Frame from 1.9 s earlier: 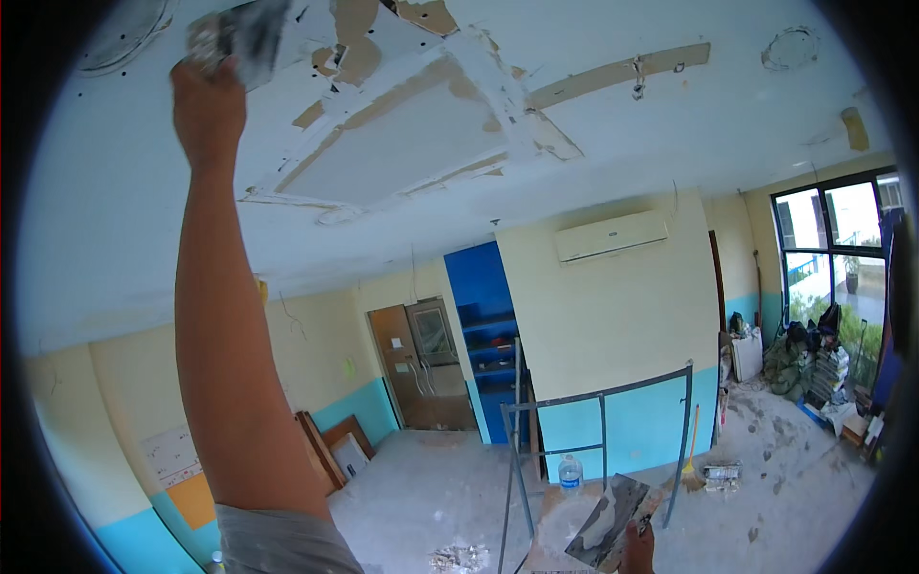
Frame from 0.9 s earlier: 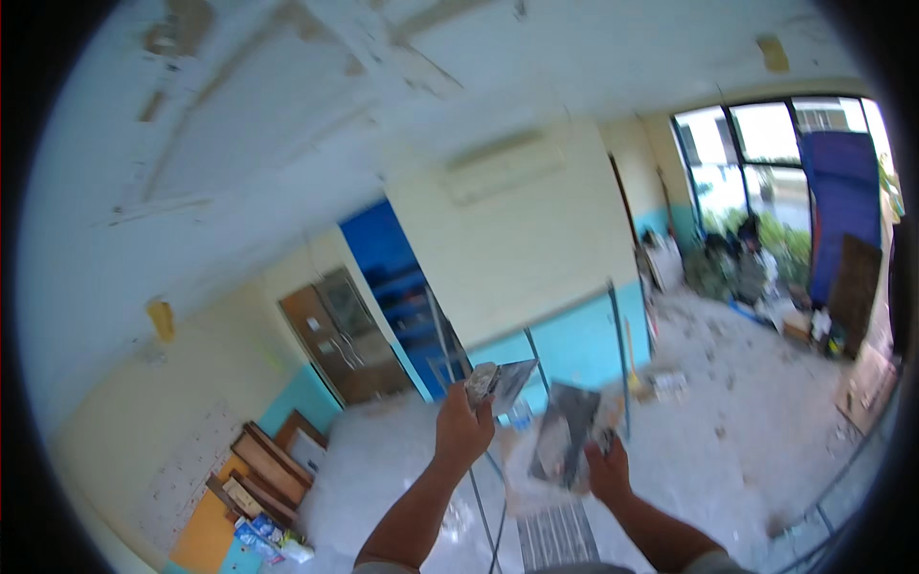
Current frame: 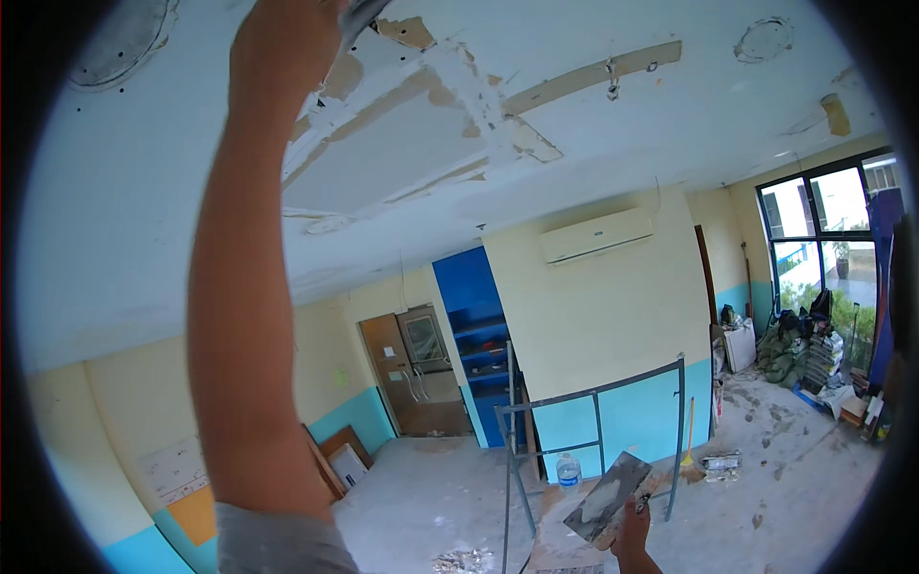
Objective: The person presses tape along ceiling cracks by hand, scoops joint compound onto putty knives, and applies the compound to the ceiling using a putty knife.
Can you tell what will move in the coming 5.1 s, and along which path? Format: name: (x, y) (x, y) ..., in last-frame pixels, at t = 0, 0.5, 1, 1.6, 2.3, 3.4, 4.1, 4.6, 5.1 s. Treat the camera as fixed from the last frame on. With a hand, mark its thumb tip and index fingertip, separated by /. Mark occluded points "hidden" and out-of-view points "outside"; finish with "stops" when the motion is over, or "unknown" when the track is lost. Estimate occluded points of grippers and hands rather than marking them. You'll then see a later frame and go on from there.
small metal putty knife: (362, 14) (321, 34) (307, 78) (531, 380) (359, 28) (582, 504) (550, 497) (551, 464) (304, 170)
wide putty knife with compound: (613, 501) (645, 505) (658, 509) (689, 515) (722, 521) (619, 519) (642, 487) (628, 473) (615, 485)
left hand: (340, 10)/outside (334, 42)/(295, 73) (316, 103)/(280, 116) (565, 425)/(571, 401) (414, 48)/(365, 40) (589, 489)/(577, 491) (538, 504)/(534, 494) (541, 470)/(530, 460) (309, 184)/(285, 185)
right hand: (632, 499)/(635, 492) (659, 507)/(662, 499) (676, 507)/(676, 500) (677, 522)/(677, 516) (737, 528)/(736, 519) (642, 509)/(624, 508) (655, 489)/(659, 481) (630, 495)/(639, 479) (627, 493)/(634, 478)

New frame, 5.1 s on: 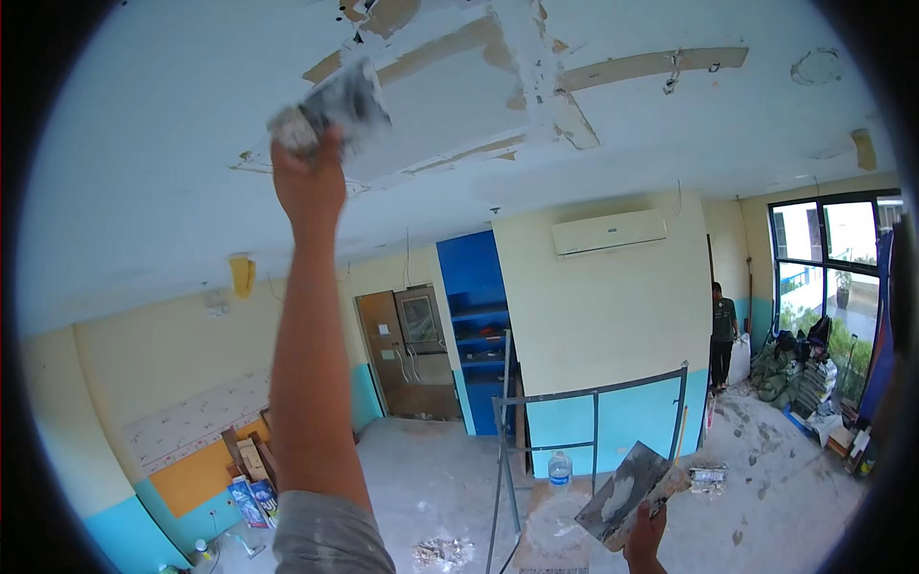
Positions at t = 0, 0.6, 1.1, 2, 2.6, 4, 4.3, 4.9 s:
small metal putty knife: (333, 112) (283, 28) outside (391, 32) (601, 444) (585, 540) (560, 549) (550, 537)
wide putty knife with compound: (632, 497) (630, 500) (622, 505) (669, 521) (641, 530) (638, 539) (642, 531) (632, 511)
left hand: (338, 127)/(306, 128) (279, 37)/(246, 52) outside (384, 43)/(407, 50) (593, 428)/(589, 441) (563, 558)/(579, 545) (550, 557)/(560, 547) (546, 544)/(556, 534)
right hand: (644, 505)/(651, 490) (643, 509)/(648, 497) (636, 512)/(642, 501) (679, 531)/(683, 520) (666, 528)/(651, 523) (656, 539)/(646, 538) (663, 531)/(652, 524) (657, 507)/(644, 501)

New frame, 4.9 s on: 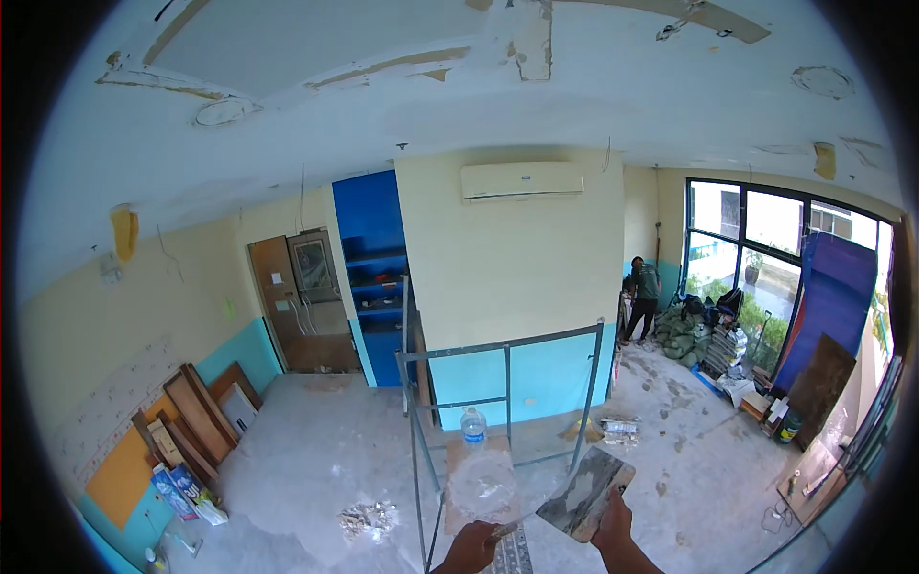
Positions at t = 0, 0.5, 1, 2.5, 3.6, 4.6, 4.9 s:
small metal putty knife: (503, 532) (486, 503) (490, 474) (429, 497) (264, 231) (413, 395) (409, 415)
wide putty knife with compound: (586, 494) (581, 465) (545, 441) (526, 441) (506, 407) (449, 386) (465, 369)
left hand: (500, 540)/(509, 528) (476, 528)/(488, 512) (482, 505)/(500, 492) (430, 504)/(412, 497) (264, 241)/(241, 238) (408, 379)/(406, 386) (402, 410)/(404, 412)
right hand: (615, 488)/(597, 481) (609, 463)/(596, 451) (558, 450)/(556, 444) (541, 452)/(541, 438) (524, 401)/(505, 400) (462, 372)/(447, 380) (479, 364)/(471, 366)

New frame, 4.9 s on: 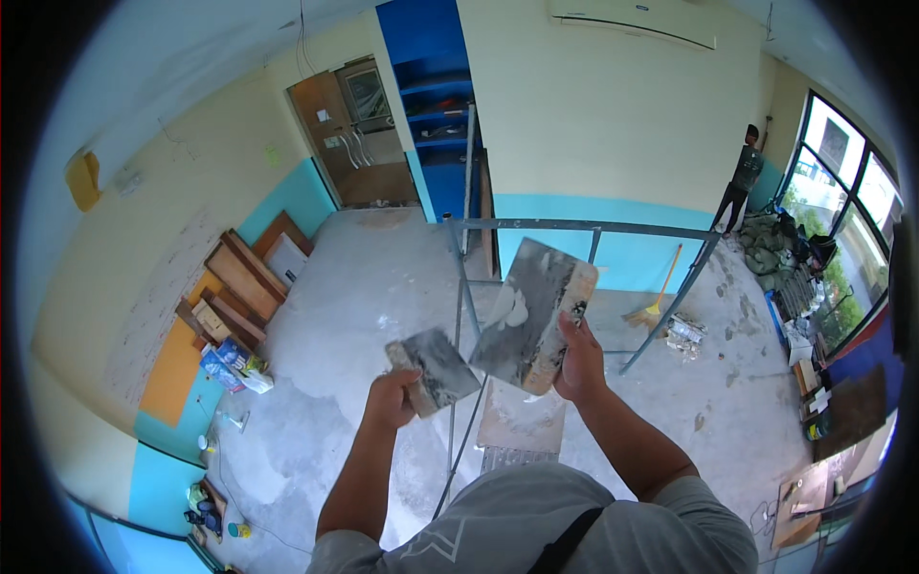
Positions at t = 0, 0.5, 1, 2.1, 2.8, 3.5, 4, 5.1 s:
small metal putty knife: (432, 370) (417, 347) hidden hidden (190, 236) (424, 349) (358, 320) (301, 195)
wide putty knife with compound: (534, 316) (492, 331) hidden hidden (483, 310) (478, 307) (465, 336) (534, 326)
left hand: (419, 368)/(427, 360) (395, 342)/(402, 335) unknown
right hand: (560, 316)/(545, 308) (515, 354)/(513, 342) (561, 345)/(566, 330) (598, 342)/(598, 335) (504, 293)/(480, 284) (501, 285)/(480, 286) (486, 311)/(462, 318) (534, 339)/(534, 320)

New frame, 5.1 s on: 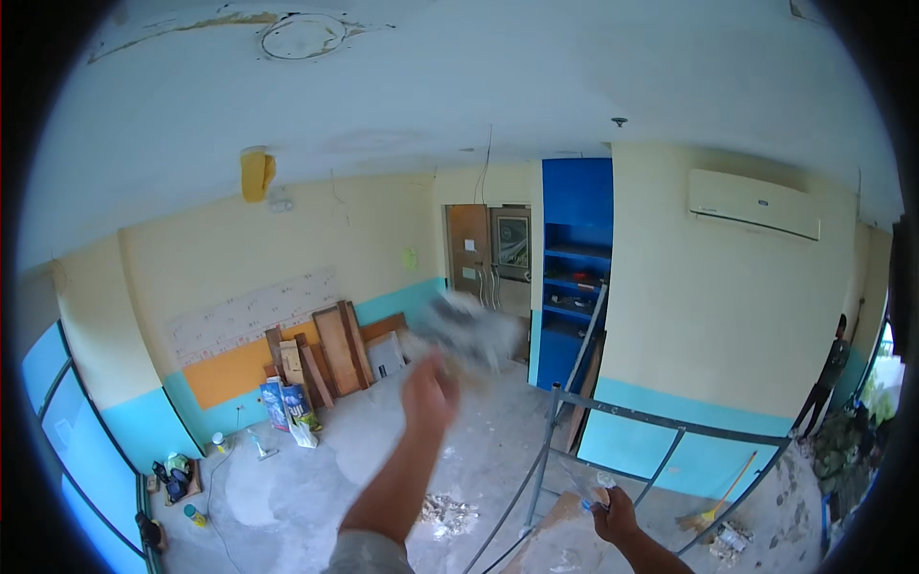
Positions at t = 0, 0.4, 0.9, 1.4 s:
small metal putty knife: (464, 334) (343, 70) (349, 2) (334, 14)
left hand: (450, 376)/(448, 365) (353, 75)/(338, 72) outside/(389, 10) (374, 18)/(362, 29)
right hand: (595, 510)/(601, 494) (658, 531)/(656, 527) (682, 573)/(689, 569) (683, 569)/(691, 565)

